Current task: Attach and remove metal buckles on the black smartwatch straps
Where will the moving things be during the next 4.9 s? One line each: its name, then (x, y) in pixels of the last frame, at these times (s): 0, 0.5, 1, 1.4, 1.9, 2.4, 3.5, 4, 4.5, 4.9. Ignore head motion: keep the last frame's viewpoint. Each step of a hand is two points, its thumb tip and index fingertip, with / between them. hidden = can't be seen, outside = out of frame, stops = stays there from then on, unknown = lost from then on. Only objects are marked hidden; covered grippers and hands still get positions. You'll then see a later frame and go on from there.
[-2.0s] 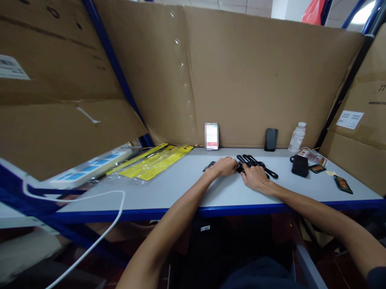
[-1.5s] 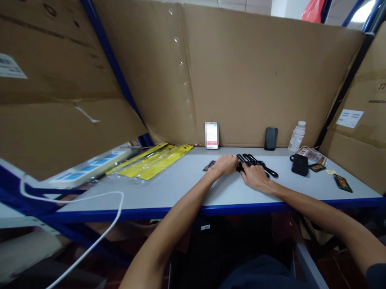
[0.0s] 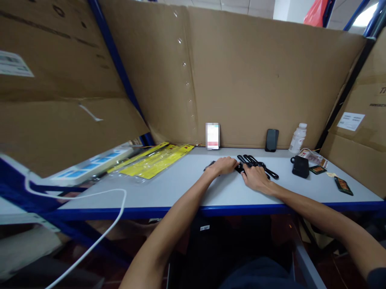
left hand: (237, 165)/(233, 169) (238, 165)/(233, 169) (238, 165)/(234, 169) (238, 165)/(234, 169) (236, 165)/(234, 170) (237, 164)/(235, 168) (238, 166)/(235, 169) (231, 168)/(230, 167) (237, 163)/(240, 165) (232, 150)/(231, 153)

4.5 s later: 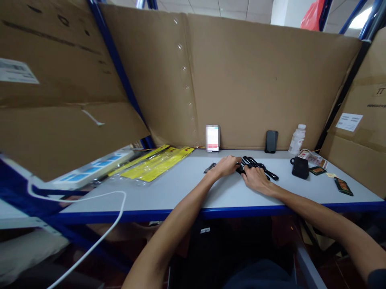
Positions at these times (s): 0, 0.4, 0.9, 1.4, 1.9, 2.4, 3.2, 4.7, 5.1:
black smartwatch with strap: (241, 169) (240, 168) (241, 159) (262, 152) (269, 164) (267, 168) hidden (259, 164) (259, 164)
silver metal buckle: hidden (233, 153) (219, 155) (223, 156) (229, 163) (231, 164) (232, 163) (229, 169) (229, 169)
left hand: (237, 165)/(240, 166) (232, 152)/(231, 155) (224, 148)/(224, 151) (227, 152)/(228, 154) (234, 159)/(235, 161) (236, 160)/(238, 162) (238, 159)/(239, 161) (231, 158)/(230, 160) (227, 158)/(225, 154)
right hand: (244, 174)/(245, 170) (245, 171)/(247, 170) (248, 163)/(249, 164) (267, 154)/(268, 156) (269, 167)/(275, 170) (258, 165)/(259, 159) (246, 164)/(245, 157) (234, 177)/(230, 176) (261, 148)/(260, 154)

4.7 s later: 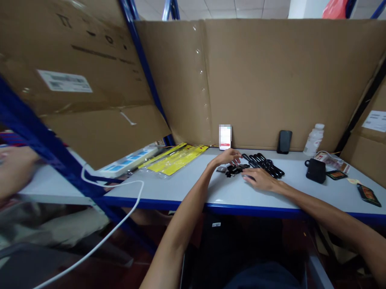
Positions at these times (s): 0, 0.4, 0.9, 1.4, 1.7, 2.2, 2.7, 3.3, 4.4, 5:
left hand: (242, 158)/(241, 160) (238, 157)/(236, 153) (254, 169)/(248, 157) (249, 168)/(244, 154) (242, 164)/(237, 153) (230, 163)/(233, 149) (239, 168)/(243, 165) (224, 160)/(225, 157) (217, 161)/(221, 159) (219, 161)/(221, 159)
right hand: (245, 176)/(241, 175) (273, 148)/(272, 154) (273, 163)/(275, 163) (260, 165)/(262, 166) (260, 170)/(260, 168) (247, 184)/(242, 171) (245, 191)/(240, 163) (245, 189)/(240, 167) (245, 190)/(241, 177) (246, 191)/(243, 179)

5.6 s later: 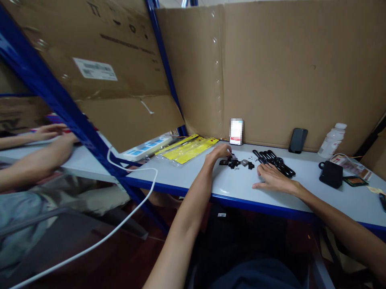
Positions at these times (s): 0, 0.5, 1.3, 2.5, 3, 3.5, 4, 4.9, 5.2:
black smartwatch with strap: (262, 160) (263, 161) (263, 161) (262, 169) (263, 169) (264, 169) (262, 168) stops
silver metal buckle: (244, 162) (244, 162) (245, 162) (260, 161) (262, 164) stops
left hand: (230, 156)/(231, 153) (229, 157)/(231, 154) (242, 166)/(247, 161) (259, 161)/(263, 158) (259, 162)/(263, 163) (259, 163)/(262, 165) (255, 169)/(262, 166) (254, 166)/(261, 162) (239, 155)/(244, 154)
right hand: (252, 186)/(259, 179) (269, 168)/(272, 169) (269, 168)/(272, 170) (273, 173)/(271, 172) (271, 173)/(271, 171) (272, 172)/(272, 173) (273, 172)/(271, 172) (272, 172)/(262, 168) (273, 172)/(265, 166)

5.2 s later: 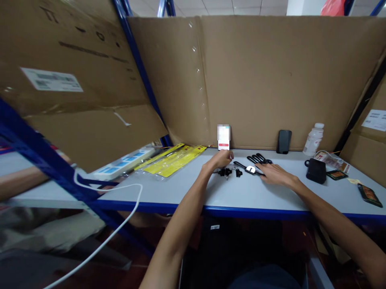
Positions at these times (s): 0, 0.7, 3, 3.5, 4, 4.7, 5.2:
small black buckle piece: (239, 173) (239, 173) (240, 173) (248, 166) (251, 166) hidden hidden
left hand: (229, 161)/(234, 159) (238, 174)/(242, 169) (237, 172)/(239, 173) (246, 164)/(251, 165) (247, 167)/(253, 167) (233, 168)/(238, 166) (238, 171)/(240, 172)
right hand: (264, 174)/(256, 168) (262, 175)/(258, 172) (261, 176)/(259, 173) stops

